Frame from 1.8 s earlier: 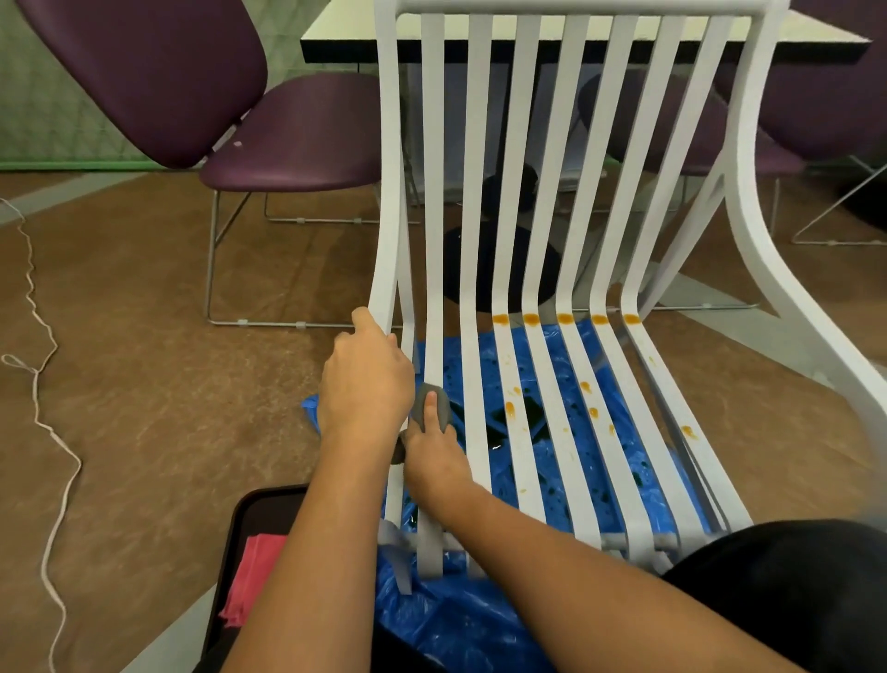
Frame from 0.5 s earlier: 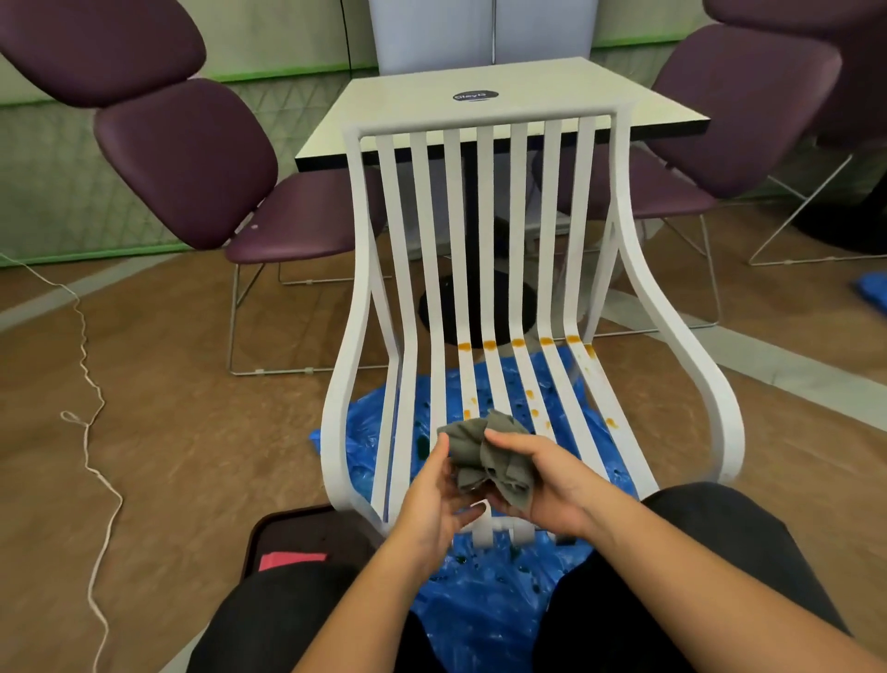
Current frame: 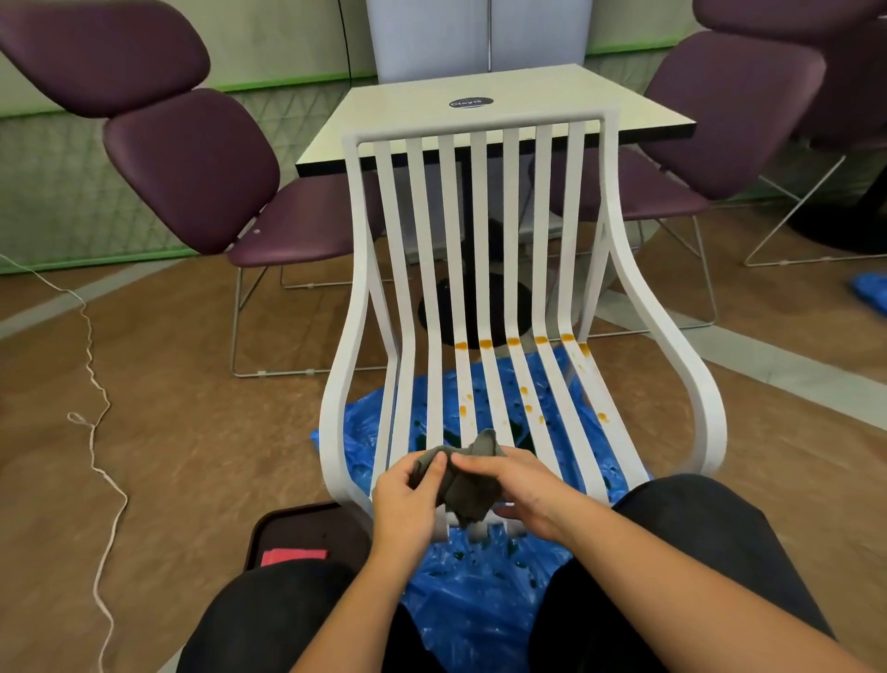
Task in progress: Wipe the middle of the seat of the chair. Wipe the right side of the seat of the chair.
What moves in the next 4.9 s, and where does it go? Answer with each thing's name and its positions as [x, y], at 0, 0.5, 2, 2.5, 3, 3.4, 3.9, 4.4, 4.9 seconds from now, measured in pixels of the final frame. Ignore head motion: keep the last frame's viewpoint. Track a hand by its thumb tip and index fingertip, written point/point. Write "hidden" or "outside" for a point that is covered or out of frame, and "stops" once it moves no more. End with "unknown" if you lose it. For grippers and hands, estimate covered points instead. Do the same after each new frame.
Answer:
grey cleaning cloth: [464, 479] [448, 501] [492, 485] [470, 494] [452, 502] [451, 491] [454, 485] [459, 485] [458, 457]
left hand: [443, 457]/[451, 454] [427, 446]/[434, 452] [409, 449]/[390, 444] [407, 448]/[396, 453] [407, 447]/[395, 450] [406, 448]/[394, 453] [405, 446]/[395, 458] [406, 442]/[392, 456] [408, 431]/[394, 442]
right hand: [450, 459]/[458, 464] [459, 457]/[454, 480] [484, 472]/[482, 473] [484, 501]/[460, 493] [455, 483]/[467, 467] [464, 461]/[469, 481] [467, 453]/[469, 475] [466, 463]/[469, 484] [465, 426]/[470, 439]

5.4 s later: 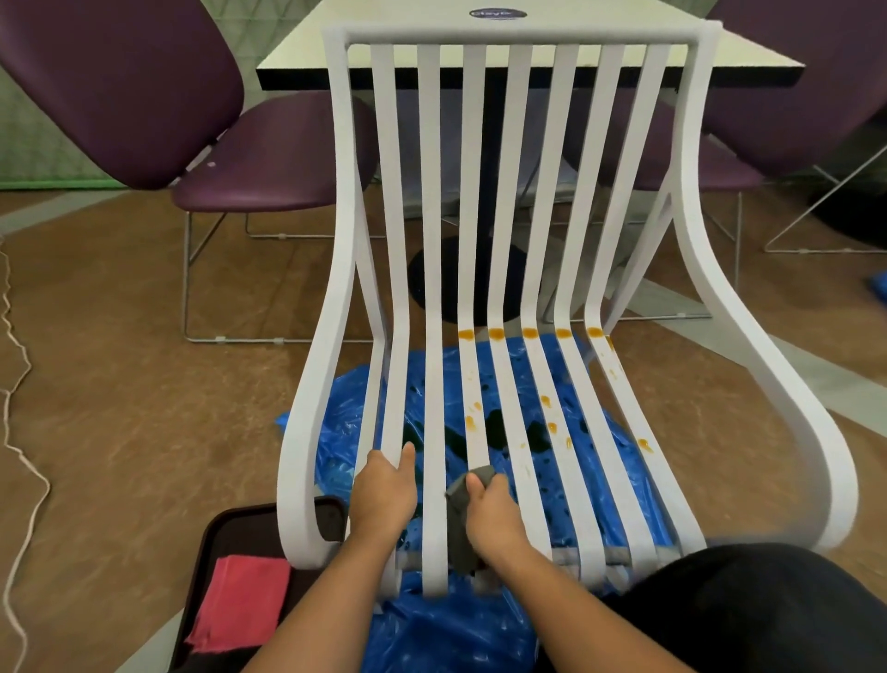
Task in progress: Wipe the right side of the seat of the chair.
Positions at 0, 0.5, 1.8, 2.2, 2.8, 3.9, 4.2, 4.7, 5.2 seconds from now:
grey cleaning cloth: [464, 511] [460, 447] [464, 450] [463, 402] hidden [461, 339] [458, 328] [460, 363] [468, 414]
left hand: [407, 442]/[394, 464] [400, 436]/[387, 456] [414, 433]/[378, 434] [428, 431]/[372, 425] [426, 425]/[374, 421] [425, 426]/[372, 421] [424, 426]/[373, 420] [415, 427]/[373, 421] [417, 428]/[373, 423]
right hand: [476, 473]/[475, 490] [471, 413]/[476, 424] [466, 421]/[476, 434] [470, 374]/[478, 377] unknown

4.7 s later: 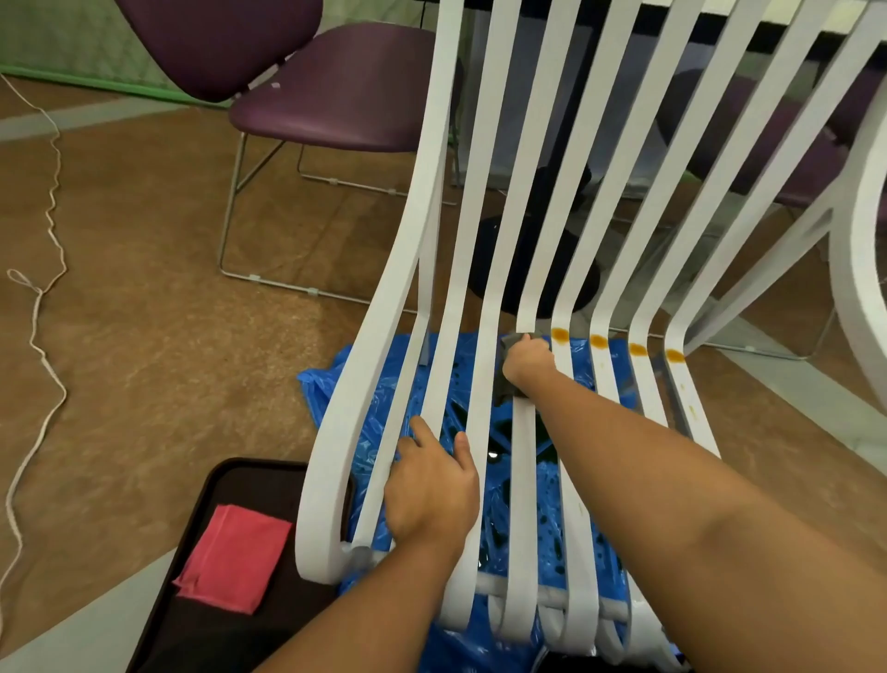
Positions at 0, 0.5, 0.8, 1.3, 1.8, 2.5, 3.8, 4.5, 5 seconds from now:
grey cleaning cloth: [511, 361] [514, 421] [517, 372] [516, 326] [512, 346] [513, 405] [510, 359] [508, 588] [521, 624]
left hand: [459, 430]/[411, 411] [462, 432]/[411, 414] [464, 432]/[411, 412] [465, 429]/[412, 407] [465, 429]/[413, 409] [461, 431]/[411, 412] [464, 430]/[413, 411] [477, 464]/[462, 443] [488, 566]/[472, 489]
right hand: [519, 355]/[541, 336] [508, 421]/[535, 416] [515, 382]/[555, 373] [502, 330]/[520, 311] [530, 323]/[530, 322] [506, 418]/[546, 393] [525, 346]/[525, 346] [511, 558]/[512, 598] [517, 639]/[511, 653]

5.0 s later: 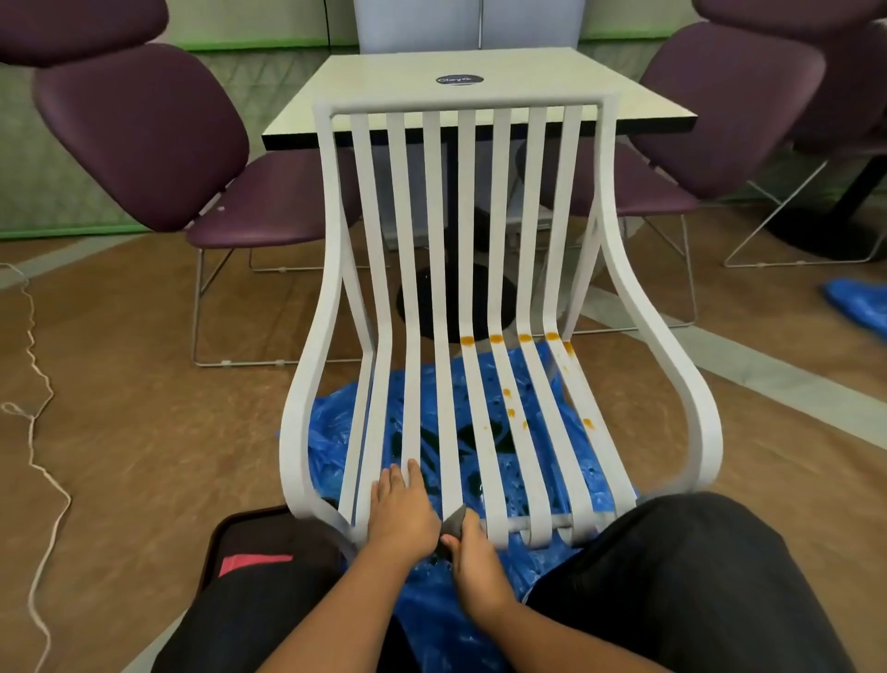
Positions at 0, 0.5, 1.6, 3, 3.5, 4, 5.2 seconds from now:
grey cleaning cloth: [452, 529] [480, 538] [467, 474] [468, 454] [465, 475] [441, 447] [444, 500]
left hand: [426, 501]/[407, 454] [435, 481]/[441, 479] [443, 447]/[448, 449] [484, 488]/[460, 435] [447, 449]/[469, 445] [402, 426]/[428, 432] [368, 413]/[383, 435]
right hand: [453, 542]/[446, 546] [481, 495]/[479, 504] [478, 453]/[474, 435] [483, 472]/[462, 428] [464, 449]/[464, 418] [490, 424]/[475, 422] [511, 535]/[499, 463]

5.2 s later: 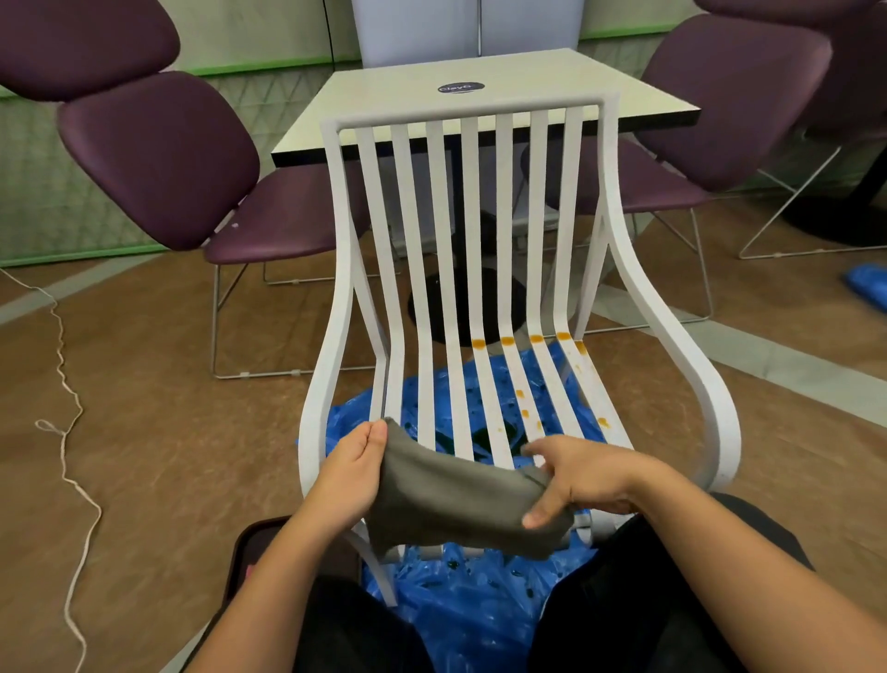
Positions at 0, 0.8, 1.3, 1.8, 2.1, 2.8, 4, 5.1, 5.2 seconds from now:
grey cleaning cloth: [460, 501] [464, 497] [474, 511] [486, 490] [486, 480] [471, 436] [482, 442] [482, 452] [482, 450]
left hand: [383, 417]/[399, 438] [412, 465]/[418, 454] [409, 476]/[409, 474] [402, 473]/[407, 455] [398, 462]/[407, 447] [392, 421]/[392, 399] [391, 396]/[399, 414] [393, 428]/[397, 426] [397, 429]/[399, 423]
right hand: [528, 534]/[514, 463] [526, 446]/[530, 374] [539, 460]/[524, 447] [552, 466]/[542, 437] [559, 474]/[540, 446] [560, 401]/[557, 387] [560, 383]/[543, 398] [544, 406]/[535, 405] [546, 401]/[536, 400]

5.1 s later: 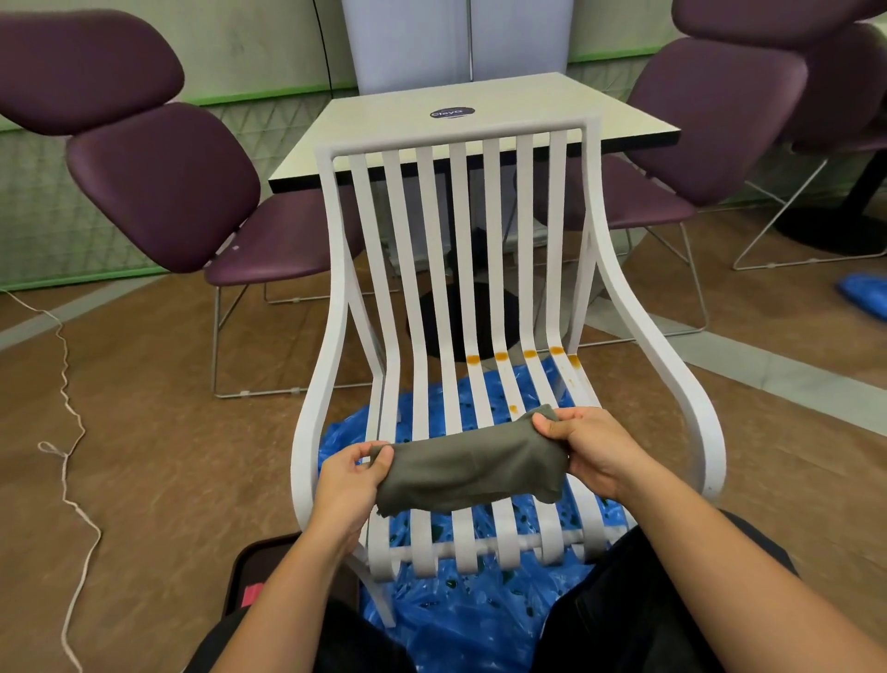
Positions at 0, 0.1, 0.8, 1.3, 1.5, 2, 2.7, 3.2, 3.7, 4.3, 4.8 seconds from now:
grey cleaning cloth: [471, 468] [471, 466] [470, 468] [486, 503] [487, 494] [487, 469] [477, 462] [462, 466] [459, 499] [479, 500] [499, 486]
left hand: [384, 446]/[388, 443] [388, 446]/[390, 441] [384, 422]/[400, 427] [472, 418]/[487, 430] [476, 416]/[490, 426] [462, 403]/[495, 418] [448, 433]/[460, 442] [424, 427]/[440, 439] [433, 428]/[445, 427] [431, 463]/[434, 471] [442, 473]/[433, 465]
right hand: [531, 422]/[524, 421] [534, 417]/[525, 416] [527, 418]/[517, 416] [480, 435]/[460, 449] [485, 431]/[465, 447] [483, 423]/[465, 424] [498, 415]/[481, 413] [462, 455]/[469, 432] [437, 491]/[427, 508] [486, 492]/[476, 490] [504, 494]/[509, 484]

